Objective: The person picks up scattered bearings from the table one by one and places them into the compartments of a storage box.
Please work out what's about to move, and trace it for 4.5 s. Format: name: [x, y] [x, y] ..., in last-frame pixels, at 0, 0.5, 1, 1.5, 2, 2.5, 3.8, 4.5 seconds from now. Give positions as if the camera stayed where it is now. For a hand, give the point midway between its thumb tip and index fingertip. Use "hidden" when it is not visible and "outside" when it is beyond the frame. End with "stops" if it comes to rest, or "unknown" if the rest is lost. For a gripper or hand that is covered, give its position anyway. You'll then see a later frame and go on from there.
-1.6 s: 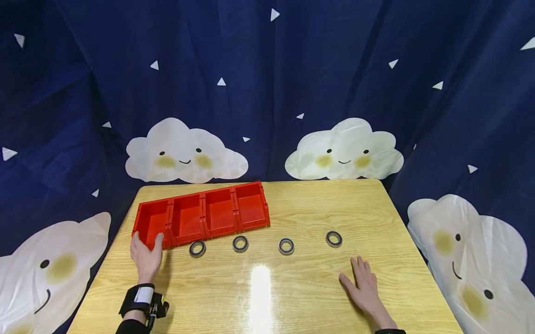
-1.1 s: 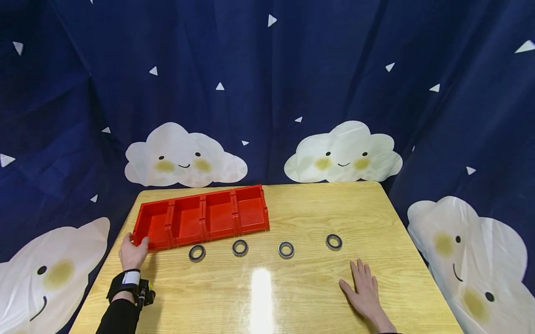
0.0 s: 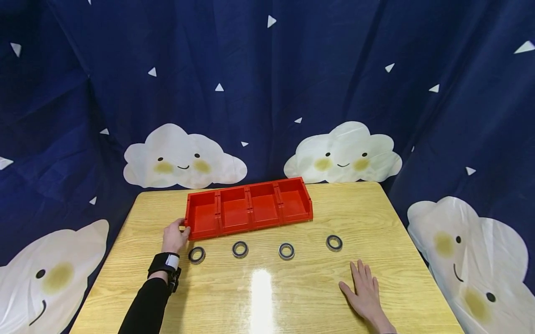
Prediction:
red four-compartment storage box: [249, 209] [263, 210] stops
left hand: [190, 223] [204, 221] [207, 220] [214, 226] [233, 253] [236, 262] stops

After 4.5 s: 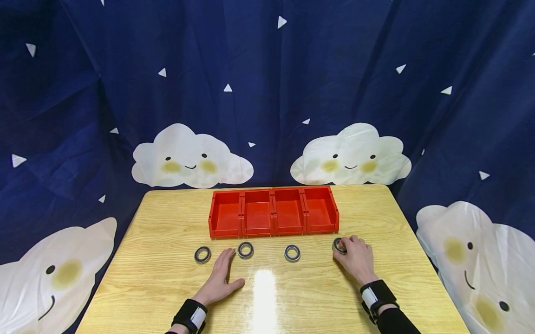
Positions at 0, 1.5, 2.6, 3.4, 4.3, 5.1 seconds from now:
dark metal ring bearing: [340, 246] [320, 225] [309, 218] [299, 214] [321, 206] [318, 214]
right hand: [340, 250] [319, 230] [308, 221] [299, 216] [321, 207] [318, 216]

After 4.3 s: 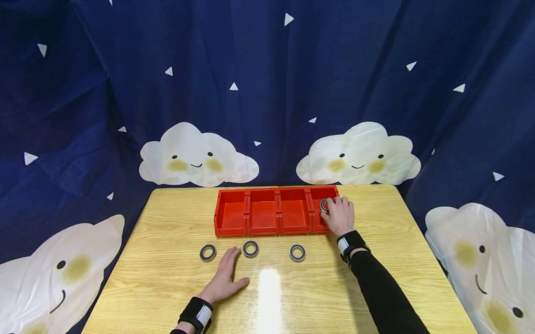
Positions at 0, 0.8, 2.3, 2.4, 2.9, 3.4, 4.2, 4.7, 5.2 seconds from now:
right hand: [326, 207] [324, 216] [314, 234] [309, 241] [302, 258] stops

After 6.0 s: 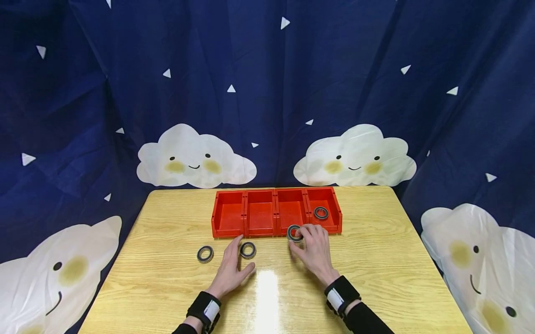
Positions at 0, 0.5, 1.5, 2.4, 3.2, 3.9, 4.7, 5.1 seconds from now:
dark metal ring bearing: [295, 233] [295, 222] [294, 211] [296, 214] [294, 216] stops
right hand: [296, 240] [297, 228] [295, 216] [297, 219] [296, 219] [292, 220] [294, 217] [289, 211]

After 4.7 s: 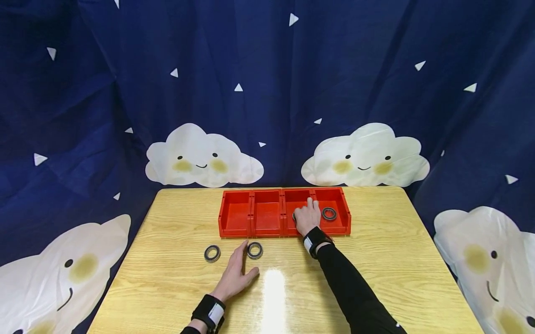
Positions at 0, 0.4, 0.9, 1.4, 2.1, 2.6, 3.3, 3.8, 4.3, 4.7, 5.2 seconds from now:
dark metal ring bearing: [255, 250] [255, 250] [255, 250] [255, 250] [254, 251] [256, 249] [250, 237] [245, 228] [241, 222] [239, 216] [240, 211]
left hand: [255, 254] [255, 255] [256, 252] [258, 250] [258, 249] [259, 248] [254, 234] [250, 226] [246, 219] [242, 214] [244, 208]
right hand: [301, 218] [296, 211] [308, 233] [313, 238] [311, 243] stops

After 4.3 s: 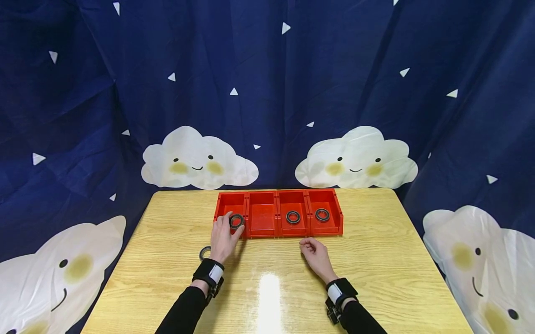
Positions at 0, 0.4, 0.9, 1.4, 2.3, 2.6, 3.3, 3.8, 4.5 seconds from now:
dark metal ring bearing: [236, 222] [234, 217] [235, 211] [236, 203] [243, 198] [254, 201] [263, 216] stops
left hand: [240, 219] [237, 214] [239, 209] [239, 202] [247, 196] [258, 200] [264, 215] [265, 216] [211, 234]

